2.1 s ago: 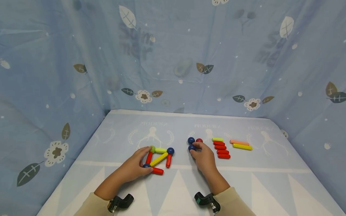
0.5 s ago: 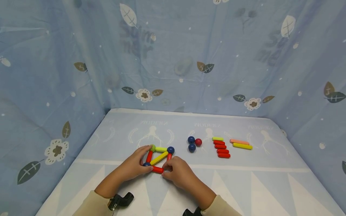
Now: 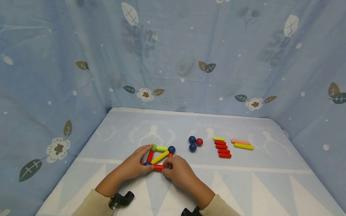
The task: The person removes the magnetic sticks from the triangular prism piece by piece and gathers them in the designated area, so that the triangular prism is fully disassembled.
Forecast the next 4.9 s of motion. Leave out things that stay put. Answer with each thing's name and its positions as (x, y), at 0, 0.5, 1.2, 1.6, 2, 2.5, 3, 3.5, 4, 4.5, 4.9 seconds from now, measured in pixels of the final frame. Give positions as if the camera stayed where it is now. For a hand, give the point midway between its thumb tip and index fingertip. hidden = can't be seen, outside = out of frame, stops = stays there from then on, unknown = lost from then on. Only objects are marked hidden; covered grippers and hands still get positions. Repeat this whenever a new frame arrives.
short red magnetic stick: (158, 168) (160, 165) (161, 168) (161, 169) (170, 163) (190, 144) (210, 133) (219, 134) stops
right hand: (161, 171) (159, 166) (160, 170) (161, 171) (169, 164) (191, 144) (212, 132) (221, 133) (221, 135) (221, 136) (218, 132)

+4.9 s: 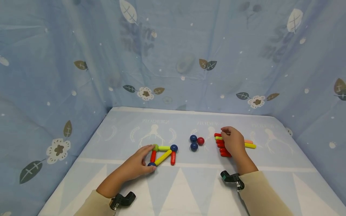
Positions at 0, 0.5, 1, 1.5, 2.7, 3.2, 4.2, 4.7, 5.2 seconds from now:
short red magnetic stick: (173, 158) (173, 158) (173, 158) (172, 159) (181, 151) (181, 152) (187, 146) (205, 129) (219, 126)
right hand: (220, 131) (194, 139) (174, 155) (171, 163) (176, 151) (177, 153) (186, 146) (204, 129) (220, 125)

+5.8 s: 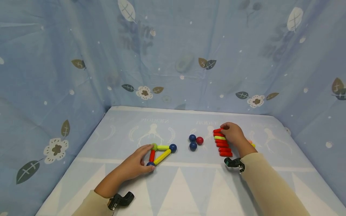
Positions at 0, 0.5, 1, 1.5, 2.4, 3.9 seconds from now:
right hand: (220, 129) (220, 131) (220, 131) (208, 126) (163, 158) (165, 160)

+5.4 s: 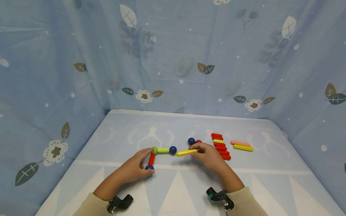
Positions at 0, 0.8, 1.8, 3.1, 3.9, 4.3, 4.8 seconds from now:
long yellow magnetic stick: (187, 152) (221, 144) (243, 148) (245, 151) stops
right hand: (189, 152) (224, 142) (247, 148) (252, 151) (230, 145) (196, 162) (176, 157)

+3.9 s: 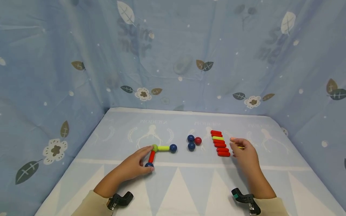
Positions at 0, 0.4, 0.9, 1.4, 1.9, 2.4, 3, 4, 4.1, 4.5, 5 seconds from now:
blue magnetic ball: (173, 148) (174, 150) (174, 151) (175, 154) (178, 154) (179, 156) (180, 156) (198, 145) (200, 145) (202, 147) (201, 148)
short lime magnetic stick: (164, 148) (164, 150) (165, 150) (165, 153) (168, 153) (170, 153) stops
right hand: (229, 142) (196, 159) (176, 155) (169, 155) (172, 155) (172, 157) (173, 156) (193, 145) (195, 144) (197, 146) (198, 147)

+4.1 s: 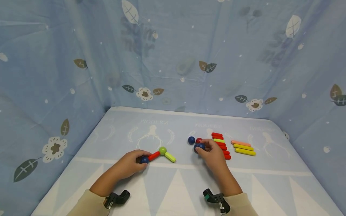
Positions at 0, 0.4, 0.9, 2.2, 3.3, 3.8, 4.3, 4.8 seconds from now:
short lime magnetic stick: (170, 157) (170, 157) (170, 157) (170, 157) (173, 162) (177, 162) stops
red magnetic stick with green and blue balls: (154, 156) (154, 156) (154, 156) (154, 156) (156, 160) stops
right hand: (196, 146) (198, 147) (199, 148) (200, 148) (170, 167) (175, 164) stops

